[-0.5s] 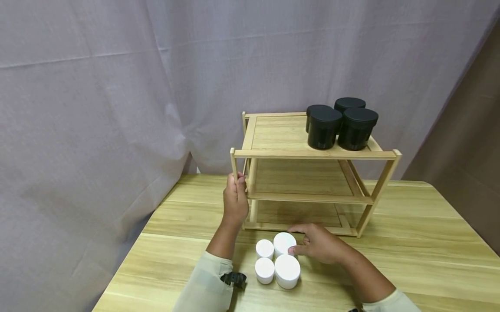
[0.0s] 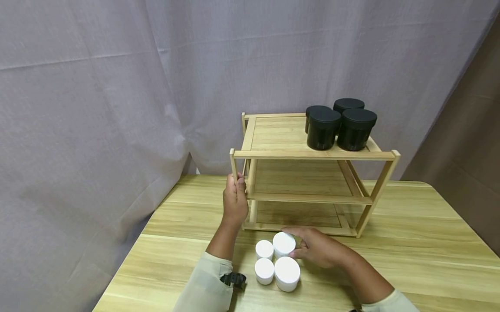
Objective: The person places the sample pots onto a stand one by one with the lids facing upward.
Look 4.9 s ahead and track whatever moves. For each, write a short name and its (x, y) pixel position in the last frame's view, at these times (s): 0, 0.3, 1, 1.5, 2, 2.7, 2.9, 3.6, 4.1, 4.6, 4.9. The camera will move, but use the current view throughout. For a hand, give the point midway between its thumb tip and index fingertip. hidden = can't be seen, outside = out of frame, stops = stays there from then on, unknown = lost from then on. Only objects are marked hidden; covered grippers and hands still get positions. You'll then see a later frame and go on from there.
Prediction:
large white sample pot: (284, 244) (284, 244) (288, 241) (293, 236) (294, 233) (298, 228) (299, 227) (300, 219) (300, 214) (304, 202) hidden
right hand: (292, 241) (292, 241) (297, 237) (300, 233) (302, 230) (305, 226) (305, 226) (306, 217) (307, 210) (312, 196) unknown

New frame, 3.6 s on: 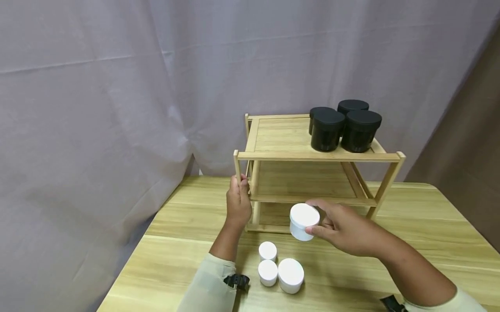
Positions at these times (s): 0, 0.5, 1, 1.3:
large white sample pot: (304, 221) (304, 216) (309, 203) hidden
right hand: (310, 218) (311, 211) (317, 198) unknown

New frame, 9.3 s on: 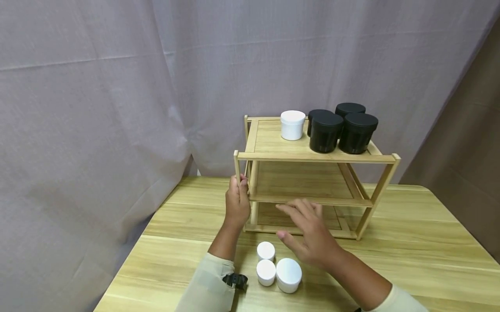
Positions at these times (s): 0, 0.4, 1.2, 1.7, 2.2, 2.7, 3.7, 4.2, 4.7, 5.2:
large white sample pot: (288, 275) (288, 275) (288, 275) (288, 275) (288, 275) (289, 274) (290, 271) (290, 265) (290, 259) (288, 257)
right hand: (285, 217) (290, 234) (292, 245) (294, 257) (295, 270) (295, 276) (295, 270) (296, 264) (295, 259) (293, 256)

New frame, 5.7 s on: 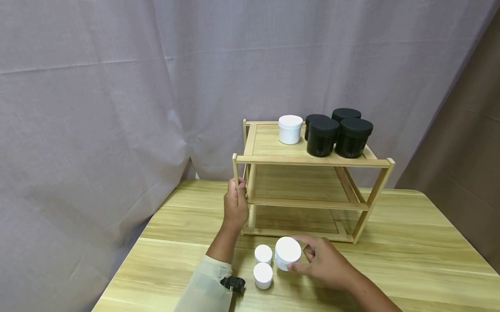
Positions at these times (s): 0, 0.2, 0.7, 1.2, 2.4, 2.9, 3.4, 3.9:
large white sample pot: (287, 253) (289, 251) (289, 248) (294, 239) (294, 213) (290, 196) (286, 186) hidden
right hand: (293, 252) (295, 250) (293, 247) (299, 238) (298, 213) (296, 196) (294, 187) unknown

